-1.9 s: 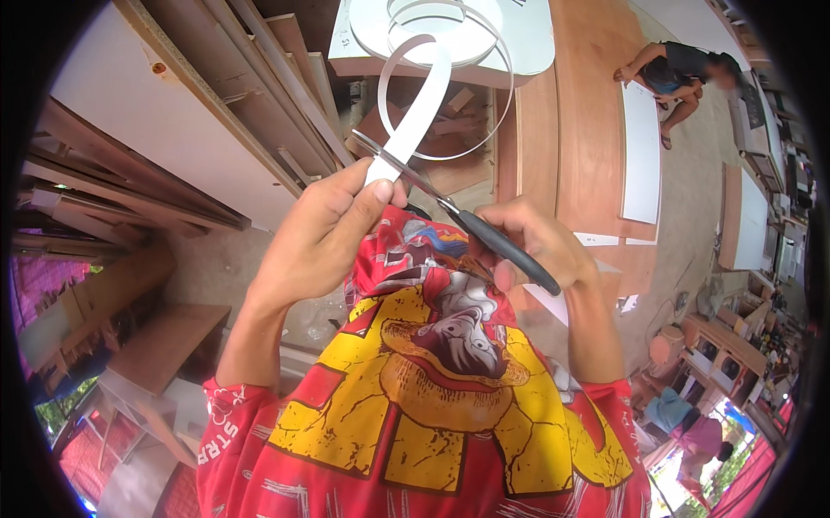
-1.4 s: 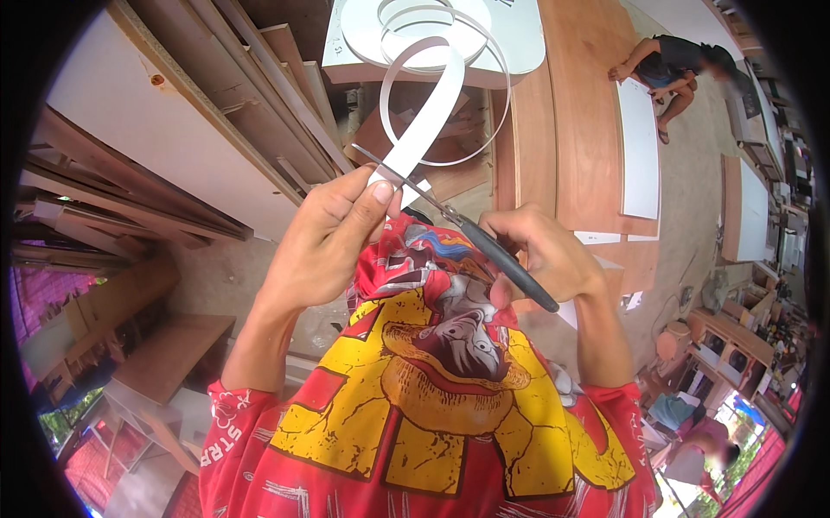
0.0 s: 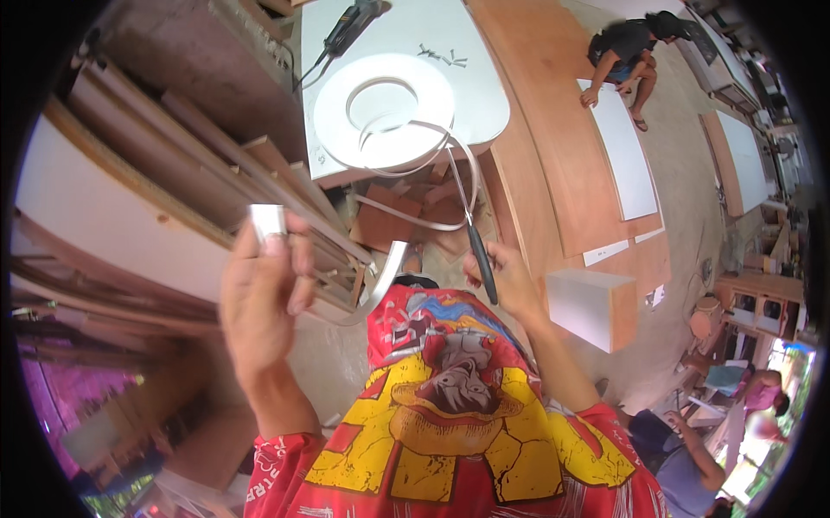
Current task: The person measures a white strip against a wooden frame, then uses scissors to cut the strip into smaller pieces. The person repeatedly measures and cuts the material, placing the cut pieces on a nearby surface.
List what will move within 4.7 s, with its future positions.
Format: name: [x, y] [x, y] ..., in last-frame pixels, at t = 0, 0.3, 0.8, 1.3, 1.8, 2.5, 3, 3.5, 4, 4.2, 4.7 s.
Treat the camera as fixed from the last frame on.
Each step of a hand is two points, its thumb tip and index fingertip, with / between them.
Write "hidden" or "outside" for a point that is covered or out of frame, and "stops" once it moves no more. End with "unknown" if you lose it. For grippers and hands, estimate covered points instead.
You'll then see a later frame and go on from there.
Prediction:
black-handled scissors: [471, 227] [527, 234] [497, 241] [481, 124] [482, 105] stops
long white strip on a roll: [415, 162] [415, 162] [415, 162] [415, 162] [416, 161] [487, 236] [491, 249] [614, 232] [555, 248] [552, 252] [547, 277]
cut white strip: [370, 300] [283, 97] [408, 7] [399, 13] stops
cut white strip: [268, 223] hidden [340, 107] [345, 106] [346, 95] [267, 52] [276, 251] hidden hidden hidden hidden
right hand: [465, 258]/[471, 267] [511, 250]/[506, 262] [483, 261]/[495, 269] [478, 145]/[498, 143] [457, 171]/[462, 159] [572, 297]/[576, 291] [559, 288]/[566, 280] [619, 289]/[654, 254] [561, 333]/[606, 279] [592, 293]/[593, 266] [577, 300]/[569, 295]

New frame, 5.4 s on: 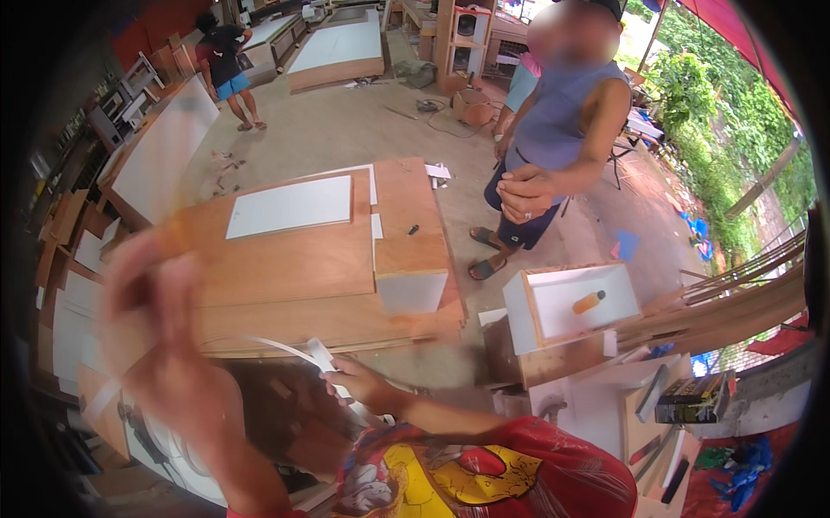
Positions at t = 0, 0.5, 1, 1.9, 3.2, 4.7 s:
long white strip on a roll: [324, 363] [344, 346] [345, 324] [303, 372] [333, 377] [232, 391]
cut white strip: [104, 399] [290, 254] [245, 356] [209, 331] hidden [216, 387]
yellow pencil: [175, 233] [461, 173] [474, 123] hidden hidden hidden
left hand: [177, 272]/[171, 256] [427, 195]/[442, 177] [310, 269]/[291, 277] [230, 334]/[233, 328] [327, 369]/[323, 368] [239, 392]/[227, 379]
right hand: [325, 377]/[321, 377] [344, 360]/[341, 366] [355, 348]/[344, 351] [345, 402]/[348, 411] [345, 390]/[331, 381] [234, 408]/[223, 382]

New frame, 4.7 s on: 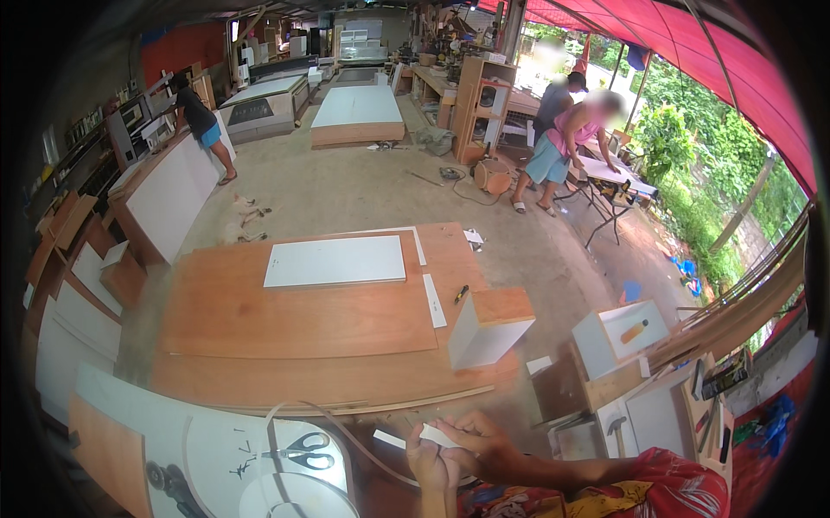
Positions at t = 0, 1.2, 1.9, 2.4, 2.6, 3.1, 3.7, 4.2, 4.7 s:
long white strip on a roll: [434, 436] [617, 347] [619, 353] [564, 419] [550, 432] [557, 430] [546, 415] [543, 430] [545, 459]
cut white strip: [392, 440] hidden [627, 386] [531, 499] [504, 513] [568, 467] [546, 415] [543, 430] [545, 459]
left hand: [429, 439]/[413, 427] [620, 357]/[614, 338] [624, 360]/[606, 333] [572, 426]/[564, 415] [558, 439]/[548, 429] [557, 435]/[544, 424] [525, 414]/[490, 396] [520, 431]/[483, 405] [486, 486]/[479, 460]
right hand: [448, 454]/[438, 425] [612, 369]/[621, 330] [622, 373]/[618, 349] [566, 439]/[557, 410] [553, 452]/[551, 435] [557, 452]/[543, 419] [563, 435]/[564, 409] [557, 440]/[551, 421] [553, 455]/[541, 441]

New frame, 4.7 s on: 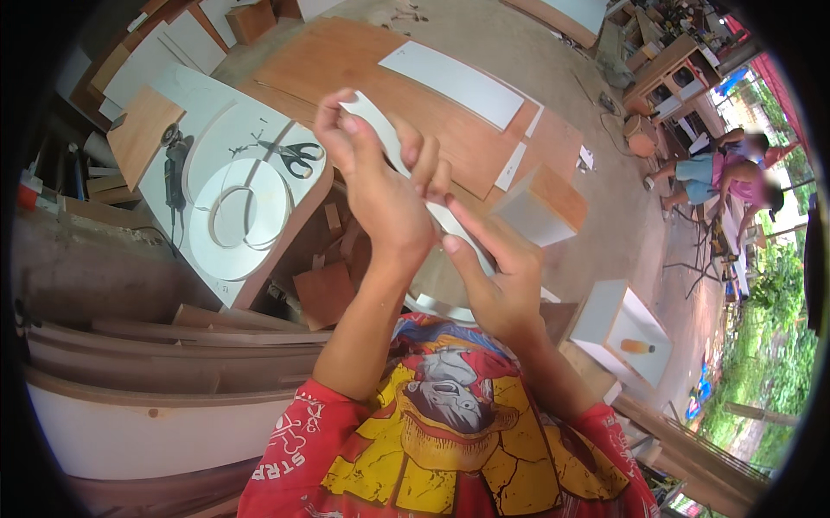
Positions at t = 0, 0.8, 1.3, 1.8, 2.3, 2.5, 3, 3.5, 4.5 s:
long white strip on a roll: [434, 207] [424, 157] [407, 202] [498, 241] [513, 259] [516, 254] [499, 269] [564, 209] [474, 189]
cut white strip: [434, 207] [424, 157] [407, 202] [487, 209] [497, 256] [496, 256] [475, 266] [436, 286] [293, 401]
left hand: [342, 117]/[364, 93] [262, 3]/[288, 17] [215, 65]/[240, 61] [438, 176]/[424, 142] [491, 263]/[470, 276] [473, 249]/[454, 272] [453, 269]/[437, 274] [452, 270]/[438, 294] [435, 263]/[431, 277]
right hand: [454, 241]/[455, 206] [479, 237]/[459, 225] [503, 273]/[490, 268] [547, 272]/[539, 258] [518, 284]/[510, 256] [542, 276]/[535, 247] [531, 281]/[521, 270] [497, 276]/[498, 270] [455, 266]/[447, 253]

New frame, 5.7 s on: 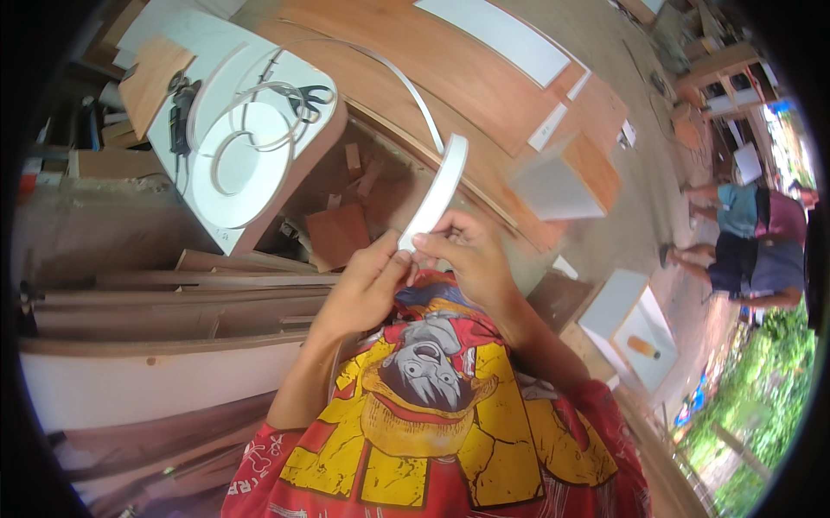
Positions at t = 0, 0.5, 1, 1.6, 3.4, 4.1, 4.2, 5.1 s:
black-handled scissors: [298, 98] [298, 98] [307, 97] [407, 132] [444, 288] [455, 288] [455, 288] [456, 300]
long white strip on a roll: [447, 162] [383, 145] [339, 170] [313, 137] [411, 208] [419, 214] [421, 212] [413, 221]
cut white strip: hidden [295, 382] [271, 400] [221, 376] [272, 458] [265, 436] [264, 430] [268, 453]
left hand: [409, 248]/[417, 261] [371, 256]/[373, 262] [337, 279]/[343, 274] [298, 212]/[307, 228] [390, 266]/[400, 278] [397, 263]/[410, 284] [398, 263]/[411, 284] [398, 274]/[409, 269]
right hand: [419, 238]/[419, 237] [407, 204]/[423, 210] [332, 106]/[335, 94] [430, 161]/[463, 149] [467, 322]/[483, 321] [474, 334]/[508, 313] [471, 336]/[506, 312] [482, 338]/[503, 316]

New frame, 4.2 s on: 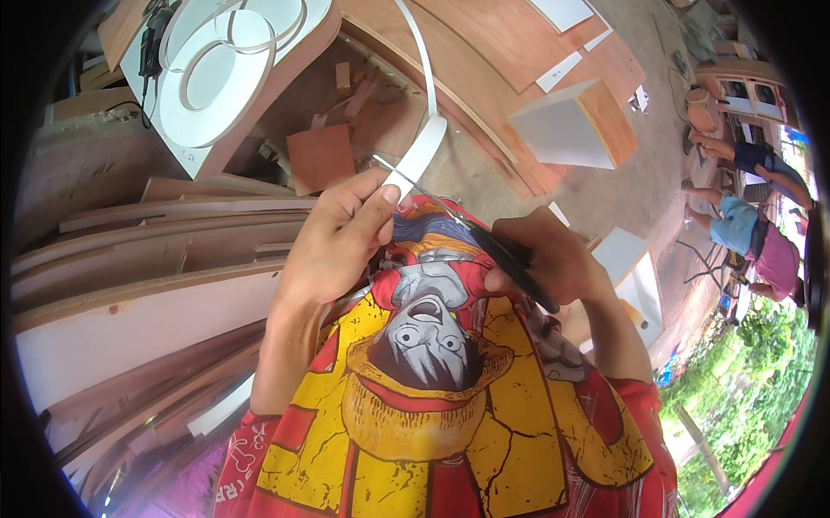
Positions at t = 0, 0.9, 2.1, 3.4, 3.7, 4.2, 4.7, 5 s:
black-handled scissors: [469, 225] [466, 241] [488, 228] [527, 125] [502, 120] [407, 76] [439, 75] [508, 75]
long white strip on a roll: [433, 123] [421, 134] [420, 118] [456, 15] [389, 16] outside outside [391, 2]
cut white strip: [223, 408] [231, 436] [365, 276] [110, 34] hidden [150, 50] [124, 36] [56, 194]
left hand: [396, 185]/[410, 214] [395, 200]/[410, 195] [396, 227]/[414, 186] outside [252, 18]/[242, 28] [210, 88]/[215, 88] [181, 74]/[182, 59] [331, 102]/[333, 84]
right hand: [480, 286]/[521, 260] [491, 288]/[515, 264] [523, 275]/[540, 256] [481, 176]/[480, 181] [457, 198]/[456, 206] [391, 173]/[400, 171] [375, 161]/[383, 158] [417, 181]/[407, 152]

